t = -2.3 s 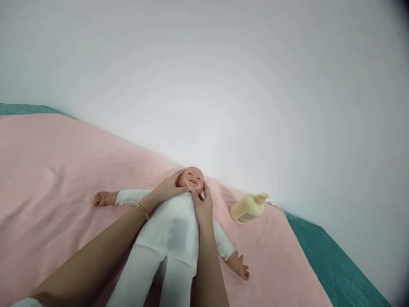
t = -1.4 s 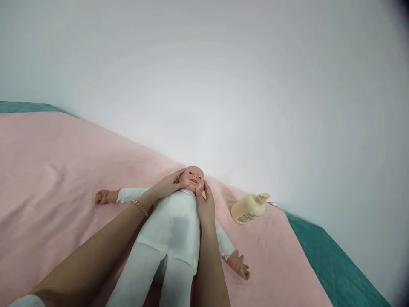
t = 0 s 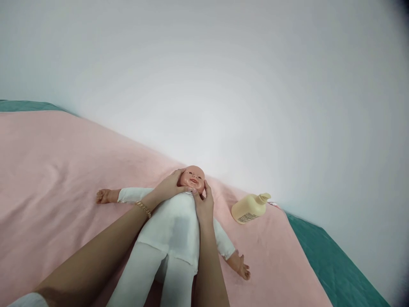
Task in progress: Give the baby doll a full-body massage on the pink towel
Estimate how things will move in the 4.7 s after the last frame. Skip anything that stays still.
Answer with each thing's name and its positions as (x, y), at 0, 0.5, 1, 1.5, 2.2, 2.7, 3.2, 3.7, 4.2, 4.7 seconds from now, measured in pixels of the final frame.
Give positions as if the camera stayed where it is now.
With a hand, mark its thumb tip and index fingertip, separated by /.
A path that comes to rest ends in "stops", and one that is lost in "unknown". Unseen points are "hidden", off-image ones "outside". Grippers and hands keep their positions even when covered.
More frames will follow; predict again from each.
left hand: (192, 188)/(188, 170) (190, 183)/(188, 169) (188, 179)/(190, 170) unknown
right hand: (194, 188)/(204, 180) (198, 186)/(205, 179) (203, 186)/(205, 179) (195, 187)/(205, 180) (196, 187)/(205, 179) (201, 186)/(205, 179) (196, 186)/(206, 179) (194, 187)/(205, 180) (199, 185)/(206, 180) (201, 184)/(205, 180)

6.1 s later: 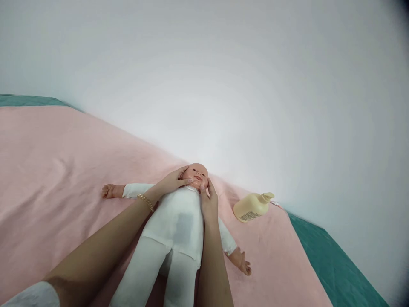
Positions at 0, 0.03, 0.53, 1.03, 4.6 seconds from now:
baby doll in white outfit: (178, 224) (178, 224) (178, 226) (178, 225) (170, 229)
right hand: (202, 184)/(208, 178) (203, 183)/(208, 178) (205, 184)/(208, 178) (208, 186)/(215, 180) (215, 199)/(196, 179)

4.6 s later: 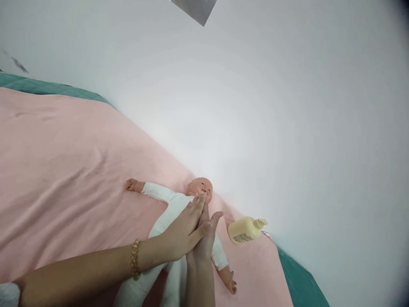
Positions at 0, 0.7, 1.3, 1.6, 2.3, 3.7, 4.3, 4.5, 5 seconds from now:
right hand: (221, 212)/(205, 191) (181, 227)/(181, 208) (207, 218)/(203, 203) (212, 221)/(206, 202) (176, 242)/(176, 216) (203, 234)/(202, 217) (179, 250)/(174, 226) (185, 233)/(184, 214) (195, 226)/(201, 214)

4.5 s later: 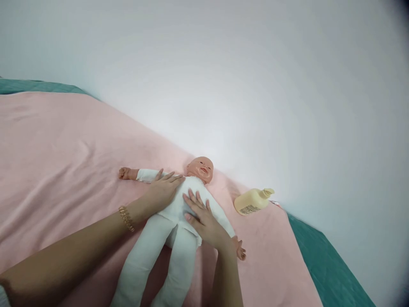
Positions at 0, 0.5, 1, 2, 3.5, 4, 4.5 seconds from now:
left hand: (173, 187)/(185, 180) (176, 196)/(192, 196) (186, 224)/(204, 229) (177, 185)/(183, 178) (167, 179)/(171, 172) (132, 180)/(123, 168) (139, 159)/(129, 159)
right hand: (185, 213)/(183, 195) (196, 205)/(204, 194) (201, 205)/(203, 194) (175, 228)/(167, 208) (220, 219)/(226, 202) (237, 248)/(239, 240) unknown

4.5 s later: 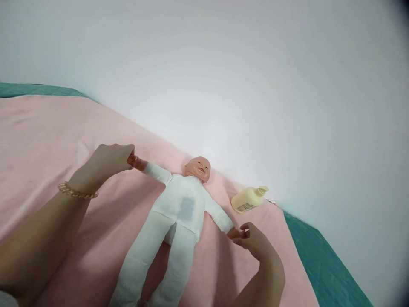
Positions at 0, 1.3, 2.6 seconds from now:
left hand: (138, 159)/(128, 159) (179, 202)/(198, 200) (131, 172)/(123, 170)

